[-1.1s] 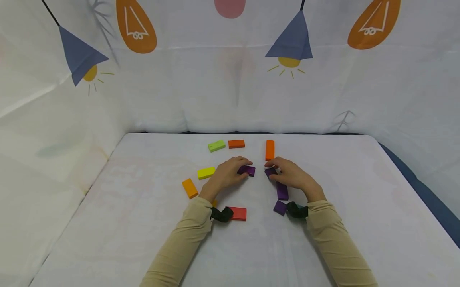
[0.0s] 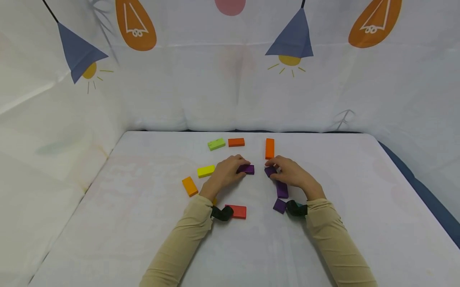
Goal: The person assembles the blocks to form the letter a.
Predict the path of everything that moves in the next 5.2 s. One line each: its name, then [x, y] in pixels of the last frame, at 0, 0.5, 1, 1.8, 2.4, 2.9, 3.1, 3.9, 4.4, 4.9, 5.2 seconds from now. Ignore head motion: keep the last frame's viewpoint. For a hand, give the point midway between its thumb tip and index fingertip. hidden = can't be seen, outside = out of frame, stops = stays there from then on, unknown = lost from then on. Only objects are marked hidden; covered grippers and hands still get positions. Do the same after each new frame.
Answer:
small purple square block: [270, 171] [269, 171] [268, 170] [262, 171] stops
left hand: [249, 170] [248, 170] [248, 171] [248, 173] [249, 174] [249, 174] [249, 174] [249, 174] [248, 173] [230, 162] [221, 165]
right hand: [270, 173] [269, 172] [268, 171] [263, 172] [259, 173] [259, 173] [259, 173] [259, 173] [261, 166] [268, 156] [274, 147]

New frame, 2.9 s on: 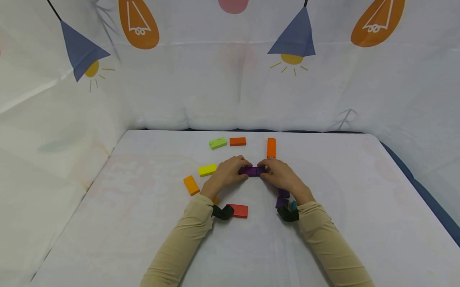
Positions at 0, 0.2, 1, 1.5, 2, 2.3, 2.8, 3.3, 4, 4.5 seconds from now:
left hand: [251, 173] [251, 173] [251, 173] [250, 172] [232, 161] [223, 164] [216, 168] [214, 171] stops
right hand: [261, 172] [261, 172] [260, 172] [263, 165] [270, 155] [276, 147] [277, 143] [275, 142] [274, 144] [271, 145]

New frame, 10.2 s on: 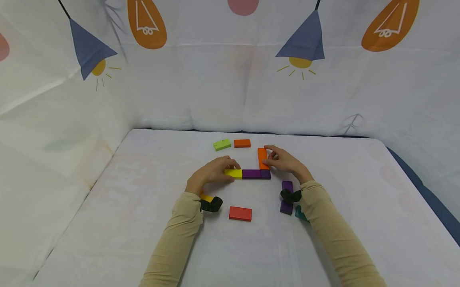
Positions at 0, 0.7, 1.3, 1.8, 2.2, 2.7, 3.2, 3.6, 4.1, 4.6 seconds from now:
right hand: [266, 155] [265, 155] [265, 155] [268, 152] [272, 149] [270, 146] [263, 141] [253, 140] [247, 143] [246, 144]

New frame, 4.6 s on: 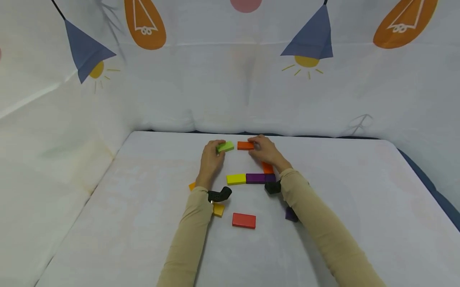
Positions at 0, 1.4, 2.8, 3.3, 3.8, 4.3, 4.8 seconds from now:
red-orange block: [246, 146] [249, 151] [252, 155] stops
lime green block: [226, 147] [226, 148] [228, 152] [229, 154] [230, 155] [231, 156] [233, 157]
left hand: [224, 147] [224, 147] [228, 154] [229, 155] [229, 156] [231, 158] [233, 159]
right hand: [249, 146] [253, 152] [256, 155] stops

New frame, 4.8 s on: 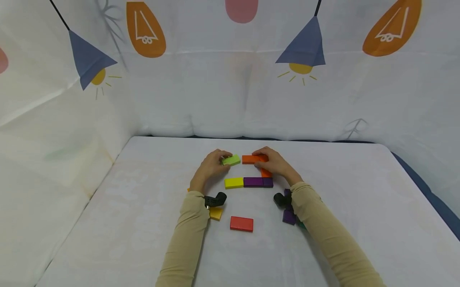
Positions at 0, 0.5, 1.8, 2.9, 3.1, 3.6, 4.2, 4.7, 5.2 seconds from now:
left hand: [231, 162] [232, 162] [233, 162] [233, 160] [232, 159] [229, 158] [223, 158] [214, 169] [205, 183]
right hand: [255, 160] [255, 160] [255, 158] [284, 167] [287, 171] [289, 182] [291, 198] stops

